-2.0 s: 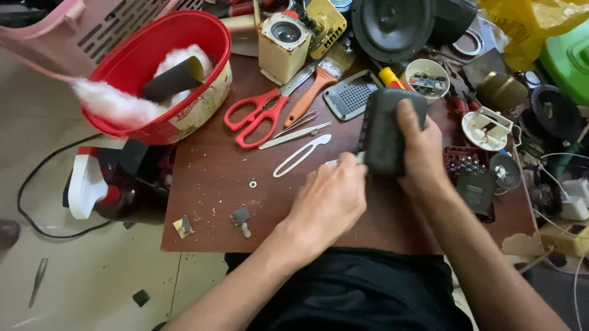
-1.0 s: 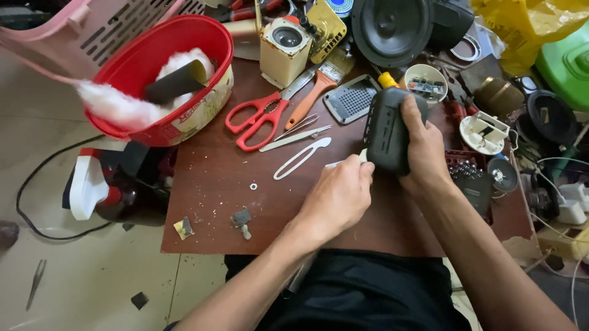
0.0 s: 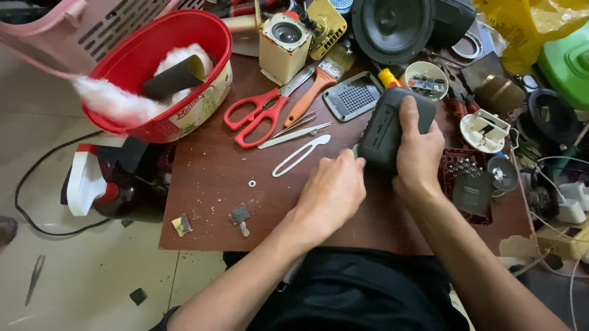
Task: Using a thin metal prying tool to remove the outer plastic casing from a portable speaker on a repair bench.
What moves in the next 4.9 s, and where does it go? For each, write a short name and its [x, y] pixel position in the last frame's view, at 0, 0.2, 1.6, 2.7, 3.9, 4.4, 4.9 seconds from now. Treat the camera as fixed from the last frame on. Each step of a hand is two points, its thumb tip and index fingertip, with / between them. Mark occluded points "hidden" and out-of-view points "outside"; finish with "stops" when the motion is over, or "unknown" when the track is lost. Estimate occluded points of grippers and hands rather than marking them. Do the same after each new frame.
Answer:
black portable speaker: [394, 131] [395, 128] [389, 144] [381, 150] stops
steel-handled knife: [318, 219] [319, 216] [345, 143] [346, 148] [314, 223] [314, 221] [304, 219]
left hand: [356, 161]/[348, 172] [362, 157]/[357, 173] [341, 148]/[332, 156] [345, 161]/[331, 159] [350, 159]/[345, 184] [348, 165]/[335, 162] [350, 161]/[344, 186]
right hand: [401, 92]/[398, 113] [406, 90]/[394, 112] [354, 195]/[385, 108] [357, 181]/[365, 128] [348, 182]/[362, 127] [349, 181]/[363, 126] [354, 184]/[365, 130]

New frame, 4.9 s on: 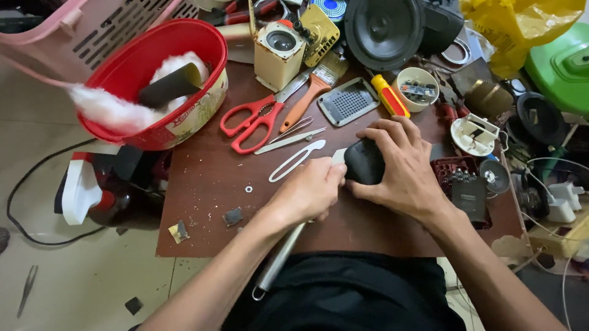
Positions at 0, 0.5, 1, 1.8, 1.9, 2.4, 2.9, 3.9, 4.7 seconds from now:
black portable speaker: [374, 158] [384, 162] [384, 162] [388, 149] [388, 148] [383, 149] stops
steel-handled knife: [301, 223] [328, 194] [357, 162] [312, 184] [311, 182] [303, 190] [305, 186] [305, 205] [350, 151]
left hand: [345, 166]/[340, 190] [349, 182]/[342, 178] [351, 169]/[342, 181] [352, 156]/[345, 165] [350, 155]/[343, 163] [352, 157]/[345, 158] [340, 156]/[330, 168] [352, 160]/[342, 181] [350, 160]/[341, 168]
right hand: [350, 188]/[359, 134] [351, 183]/[382, 134] [353, 177]/[386, 133] [348, 172]/[400, 120] [350, 170]/[401, 119] [347, 164]/[390, 116] [347, 157]/[392, 109] [352, 169]/[388, 111] [353, 166]/[390, 111]

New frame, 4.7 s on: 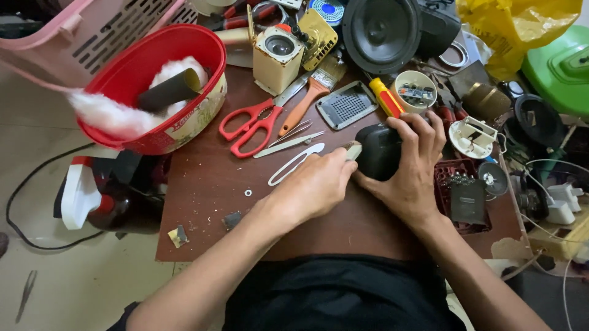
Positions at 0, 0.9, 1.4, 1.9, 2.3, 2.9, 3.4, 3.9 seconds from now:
steel-handled knife: [350, 154] [349, 152] [349, 150] [350, 152] [349, 156] [331, 161] [312, 218] [319, 210]
left hand: [350, 163]/[341, 171] [348, 163]/[338, 159] [349, 157]/[340, 173] [350, 157]/[340, 172] [349, 163]/[337, 180] [328, 171]/[321, 178] [345, 169]/[343, 190] [357, 161]/[352, 182]
right hand: [352, 169]/[389, 115] [351, 167]/[393, 112] [354, 163]/[393, 110] [355, 162]/[392, 111] [350, 171]/[388, 114] [351, 149]/[421, 124] [376, 171]/[410, 132] [376, 169]/[408, 133]

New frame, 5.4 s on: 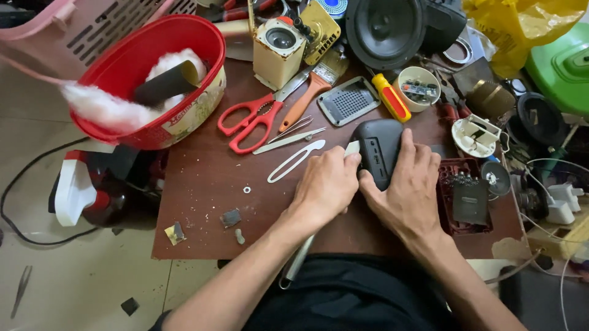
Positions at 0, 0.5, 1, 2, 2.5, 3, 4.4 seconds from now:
black portable speaker: [381, 153] [376, 156] [403, 155] [383, 157] [376, 161] stops
steel-handled knife: [320, 215] [294, 195] [287, 173] [309, 217] [301, 218] stops
small dark square scrap: [231, 218] [231, 218] [237, 202] [241, 196] stops
left hand: [354, 152]/[349, 172] [325, 136]/[322, 158] [329, 155]/[318, 145] [356, 162]/[351, 186] [349, 163]/[346, 181] [352, 166]/[347, 186] [342, 154]/[342, 179]
right hand: [367, 179]/[409, 130] [359, 175]/[401, 133] [405, 150]/[411, 126] [367, 174]/[400, 130] [358, 187]/[395, 131] [360, 189]/[397, 132] [356, 184]/[394, 130]

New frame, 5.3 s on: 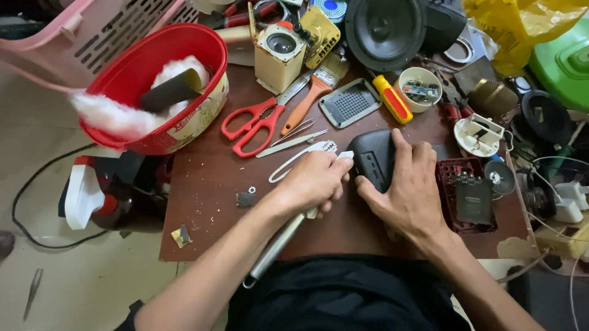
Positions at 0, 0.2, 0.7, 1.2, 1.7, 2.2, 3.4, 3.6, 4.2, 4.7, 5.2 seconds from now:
black portable speaker: [375, 160] [376, 159] [376, 159] [379, 158] [381, 158] [373, 147] [370, 157] [370, 157] [370, 156] [382, 151] [392, 152]
steel-handled knife: [300, 217] [300, 214] [300, 215] [303, 222] [305, 228] [308, 235] [305, 226] [300, 219] [304, 220] [296, 189] [289, 157]
left hand: [347, 162]/[346, 183] [350, 159]/[347, 181] [353, 159]/[351, 178] [357, 163]/[341, 163] [358, 159]/[344, 162] [342, 171]/[348, 188] [345, 158]/[347, 187] [344, 158]/[342, 181] [353, 157]/[345, 173] [315, 137]/[309, 133] [309, 150]/[307, 143]
right hand: [359, 185]/[395, 130] [360, 184]/[397, 129] [362, 184]/[398, 129] [364, 185]/[398, 128] [366, 182]/[400, 124] [366, 178]/[369, 114] [352, 184]/[388, 124] [350, 183]/[389, 124] [354, 178]/[389, 119] [361, 172]/[408, 121] [375, 161]/[405, 123]

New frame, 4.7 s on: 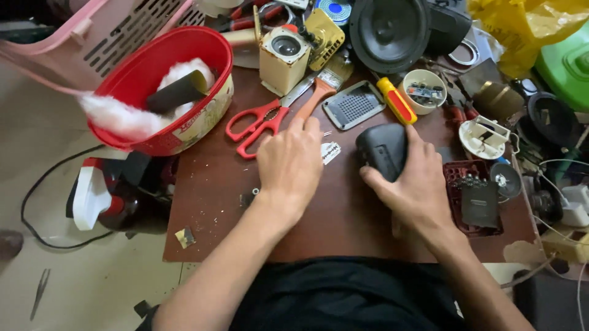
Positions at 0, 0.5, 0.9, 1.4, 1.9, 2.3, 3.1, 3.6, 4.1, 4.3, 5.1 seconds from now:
steel-handled knife: [299, 190] [291, 159] [286, 162] [280, 162] [280, 167] [271, 181] stops
thin slotted metal prying tool: [298, 164] [298, 164] [298, 164] [298, 164] [319, 159] [338, 154] [344, 161] [345, 164] [352, 158] [351, 158] [363, 147]
left hand: [317, 139]/[311, 135] [311, 152]/[310, 145] [302, 174]/[301, 164] [303, 174]/[296, 157] [304, 169]/[298, 168] [329, 157]/[331, 166] [341, 159]/[344, 185] [344, 159]/[339, 179] [354, 157]/[359, 183] [353, 155]/[355, 179] [366, 143]/[370, 162]
right hand: [364, 174]/[411, 124] [377, 163]/[408, 125] [378, 160]/[405, 126] [372, 161]/[403, 126] [370, 161]/[402, 126] [356, 167]/[399, 125] [358, 171]/[397, 127] [362, 174]/[393, 128] [367, 170]/[396, 127] [366, 171]/[399, 126] [375, 156]/[402, 122]

